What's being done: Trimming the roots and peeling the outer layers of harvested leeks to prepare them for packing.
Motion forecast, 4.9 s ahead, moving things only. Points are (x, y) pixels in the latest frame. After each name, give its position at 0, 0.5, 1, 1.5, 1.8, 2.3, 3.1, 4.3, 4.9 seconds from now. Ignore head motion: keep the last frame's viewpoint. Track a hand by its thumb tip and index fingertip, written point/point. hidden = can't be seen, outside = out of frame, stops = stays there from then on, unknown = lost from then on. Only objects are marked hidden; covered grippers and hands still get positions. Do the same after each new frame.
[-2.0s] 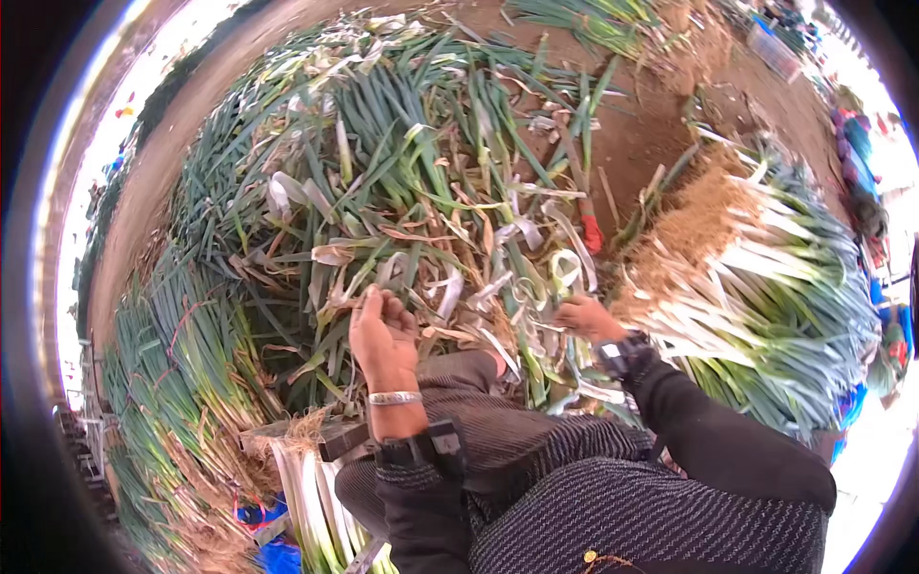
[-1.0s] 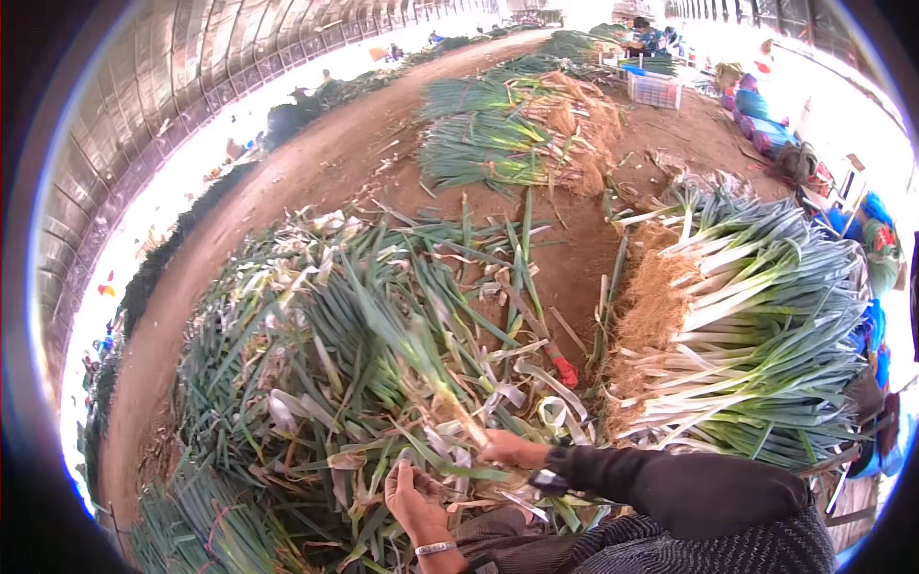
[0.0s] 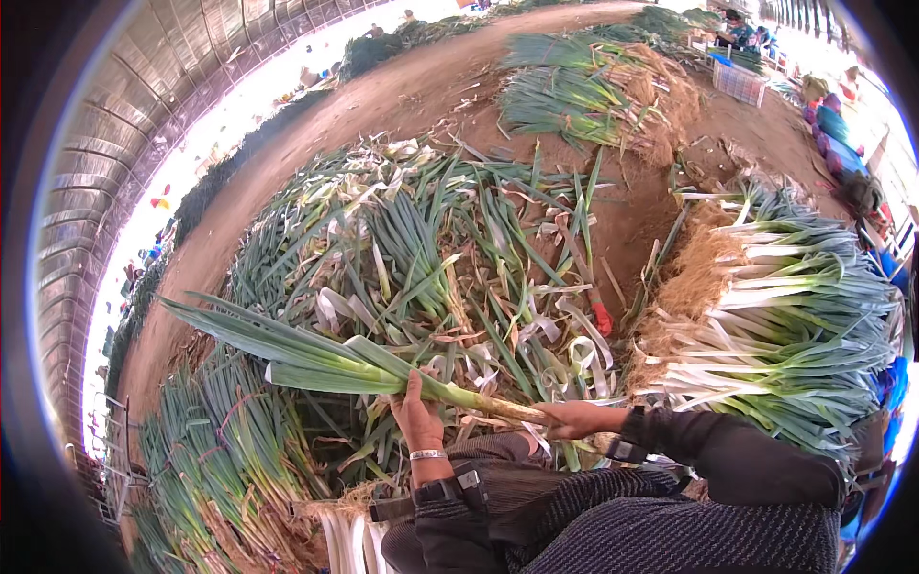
leek with long white stalk: (391, 379) (383, 368) (379, 362) (372, 377) (362, 385) (368, 384) (378, 378) (357, 409) (388, 381)
left hand: (414, 372)/(408, 366) (425, 361)/(413, 355) (415, 366)/(410, 372) (405, 372)/(402, 373) (391, 368)/(388, 367) (395, 368)/(391, 367) (407, 365)/(406, 364) (345, 395)/(364, 384) (408, 371)/(397, 364)
right hand: (548, 440)/(531, 412) (448, 405)/(436, 393) (440, 390)/(427, 394) (467, 403)/(452, 402) (535, 446)/(517, 436) (530, 345)/(525, 352) (448, 395)/(446, 403) (592, 423)/(602, 417) (445, 410)/(435, 368)

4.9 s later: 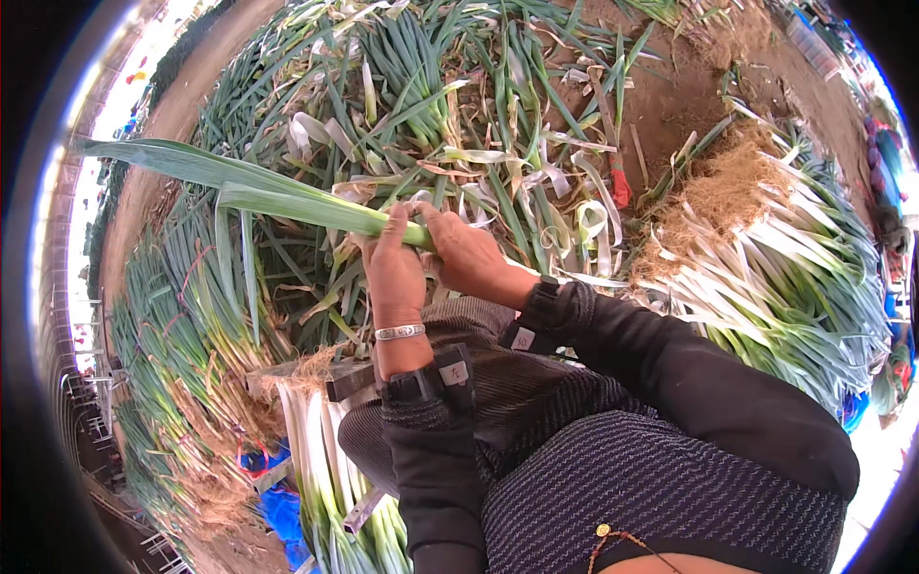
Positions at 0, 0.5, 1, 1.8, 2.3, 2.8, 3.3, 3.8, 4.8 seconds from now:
leek with long white stalk: (359, 220) (383, 209) (387, 221) (399, 211) (369, 239) (379, 251) (376, 259) (385, 243) (380, 292)
long leek leaf with white sheath: hidden hidden hidden (399, 120) (400, 149) (500, 123) (517, 215) (507, 201) (625, 317)
left hand: (386, 208)/(373, 198) (370, 205)/(392, 196) (379, 209)/(391, 200) (408, 216)/(398, 189) (392, 226)/(370, 216) (393, 230)/(380, 223) (373, 224)/(369, 226) (360, 209)/(369, 216) (299, 270)/(323, 272)
right hand: (427, 262)/(422, 206) (415, 272)/(412, 247) (413, 250)/(406, 218) (431, 219)/(428, 204) (464, 271)/(447, 252) (573, 317)/(545, 301) (532, 287)/(482, 257) (499, 228)/(486, 234) (668, 342)/(652, 364)

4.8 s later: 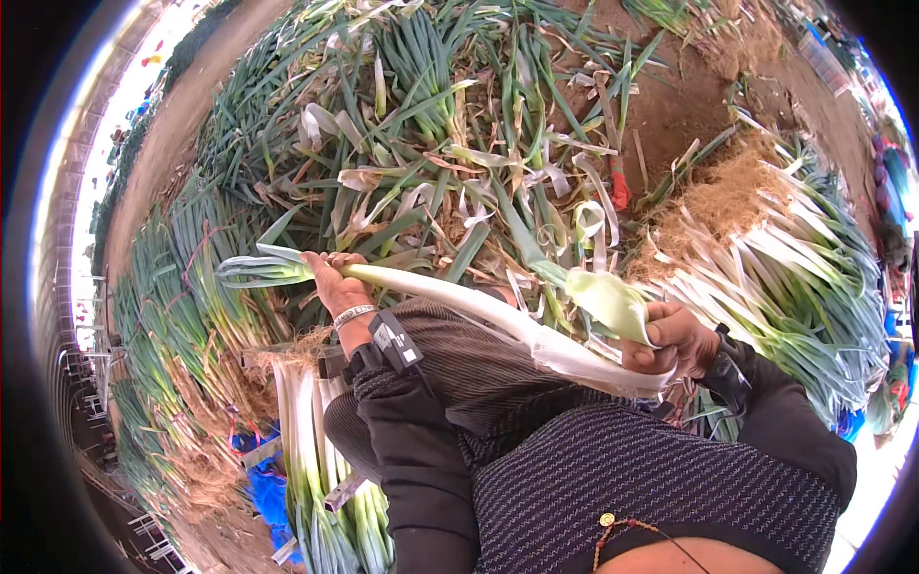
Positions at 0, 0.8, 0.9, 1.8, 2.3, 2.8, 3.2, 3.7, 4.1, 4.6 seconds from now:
leek with long white stalk: (376, 276) (361, 276) (362, 271) (358, 251) (361, 240) (362, 245) (357, 239) (345, 240) (335, 260) (316, 283)
long leek leaf with white sheath: (603, 298) (627, 198) (618, 193) (468, 180) stops
left hand: (300, 250)/(323, 254) (302, 263)/(328, 265) (300, 261)/(327, 264) (318, 230)/(314, 237) (321, 224)/(320, 226) (316, 238)/(328, 233) (327, 221)/(305, 224) (324, 207)/(337, 219) (296, 225)/(310, 238) (260, 246)/(281, 261)
right hand: (647, 327)/(631, 350) (672, 211)/(649, 214) (646, 193)/(623, 195) (523, 309)/(521, 282) (510, 279)/(515, 268) (551, 202)/(556, 200) (462, 280)/(460, 216) (446, 284)/(439, 259) (551, 278)/(546, 253) (529, 290)/(527, 276)

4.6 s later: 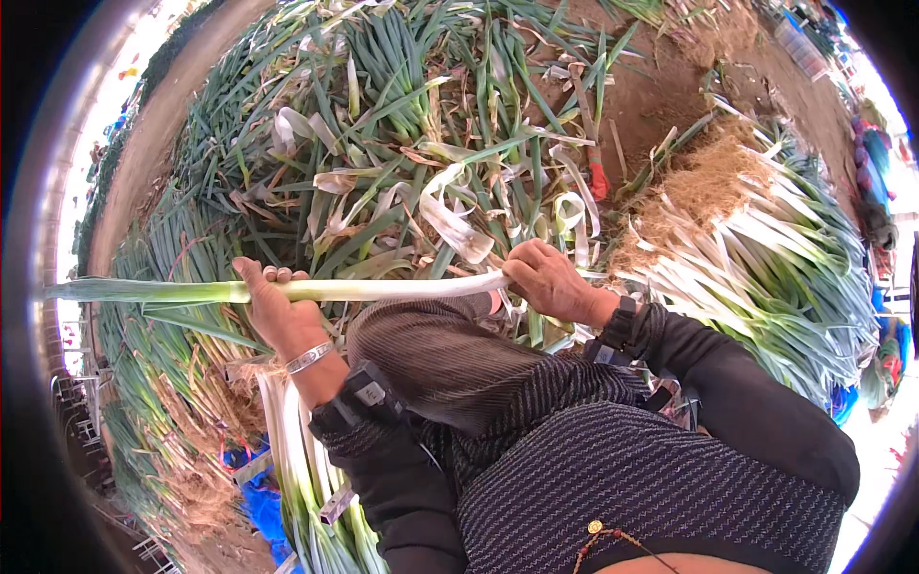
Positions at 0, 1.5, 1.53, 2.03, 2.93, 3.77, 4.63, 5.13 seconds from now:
leek with long white stalk: (294, 290) (266, 371) (267, 371) (276, 359) (272, 358) (293, 274) hidden hidden
left hand: (236, 255)/(258, 269) (203, 361)/(193, 364) (204, 360)/(194, 364) (210, 341)/(195, 381) (210, 335)/(163, 388) (288, 219)/(172, 278) (496, 188)/(466, 135) (393, 180)/(384, 176)
right hand: (512, 285)/(510, 271) (454, 339)/(444, 320) (454, 339)/(444, 321) (495, 329)/(479, 324) (456, 330)/(455, 318) (450, 297)/(445, 287) (714, 185)/(712, 181) (479, 215)/(478, 217)

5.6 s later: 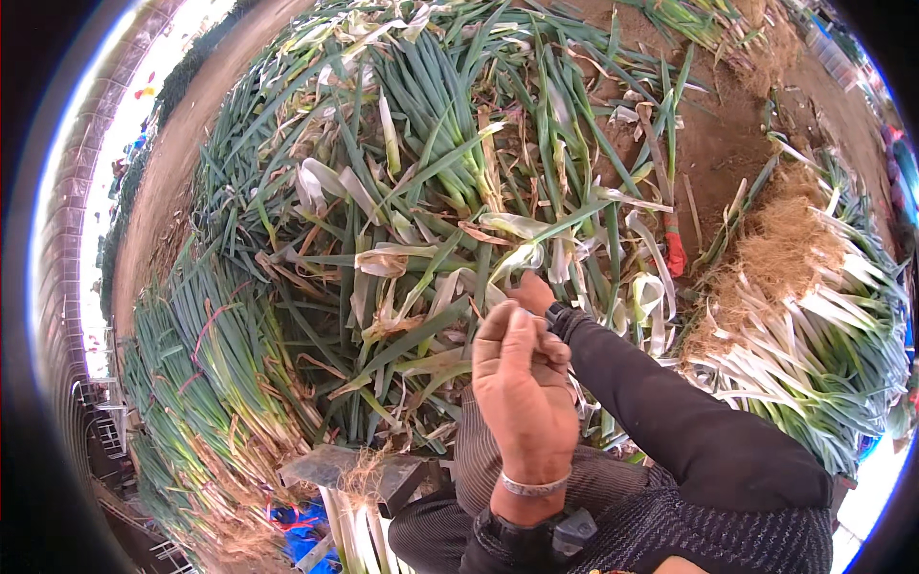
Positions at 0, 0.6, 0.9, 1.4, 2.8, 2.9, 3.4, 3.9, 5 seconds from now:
leek with dry yellowish outer skin: hidden hidden hidden hidden (488, 298) (466, 309) (349, 336) (281, 442) (380, 343)
left hand: (501, 326)/(493, 313) (527, 326)/(524, 311) (521, 332)/(517, 318) (494, 333)/(490, 320) (459, 293)/(483, 291) (446, 302)/(467, 297) (334, 379)/(334, 340) (309, 454)/(263, 409) (406, 336)/(369, 326)
right hand: (498, 300)/(501, 291) (485, 289)/(476, 285) (539, 345)/(525, 333) (492, 267)/(474, 252) (599, 423)/(595, 398) (595, 430)/(587, 405) (597, 390)/(581, 378) (572, 324)/(559, 290) (512, 419)/(520, 404)

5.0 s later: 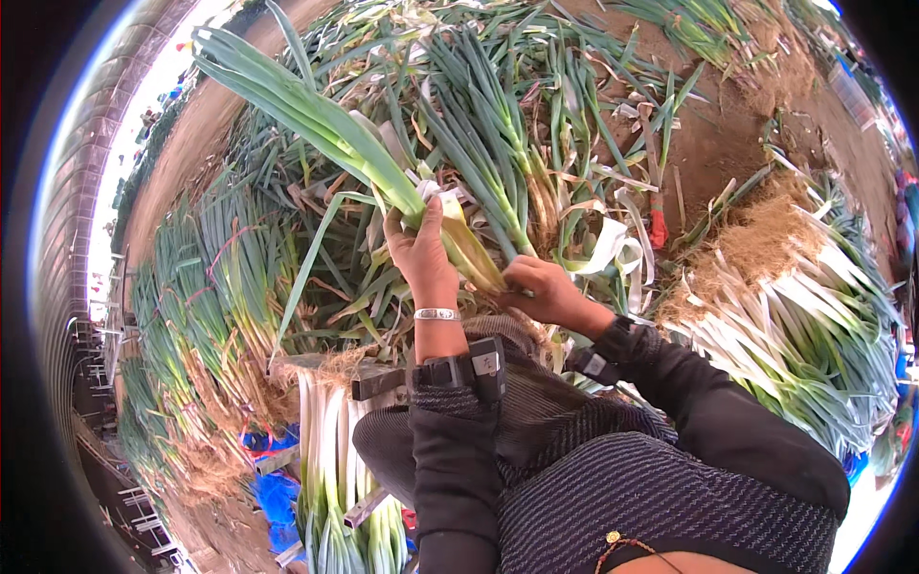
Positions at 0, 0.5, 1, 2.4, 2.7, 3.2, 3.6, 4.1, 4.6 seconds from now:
leek with dry yellowish outer skin: (409, 205) (371, 227) (398, 225) (398, 240) (402, 242) (412, 255) (401, 255) (385, 239) (381, 229)
left hand: (431, 198)/(404, 194) (403, 218)/(378, 207) (411, 220)/(413, 211) (411, 219)/(413, 213) (409, 215)/(411, 211) (418, 217)/(411, 217) (400, 220)/(399, 222) (370, 233)/(376, 222) (391, 235)/(388, 227)
right hand: (503, 302)/(512, 289) (643, 321)/(643, 316) (479, 261)/(466, 255) (449, 281)/(431, 248) (455, 286)/(435, 261) (524, 278)/(513, 249) (563, 186)/(574, 169) (498, 292)/(499, 274) (493, 298)/(493, 279)

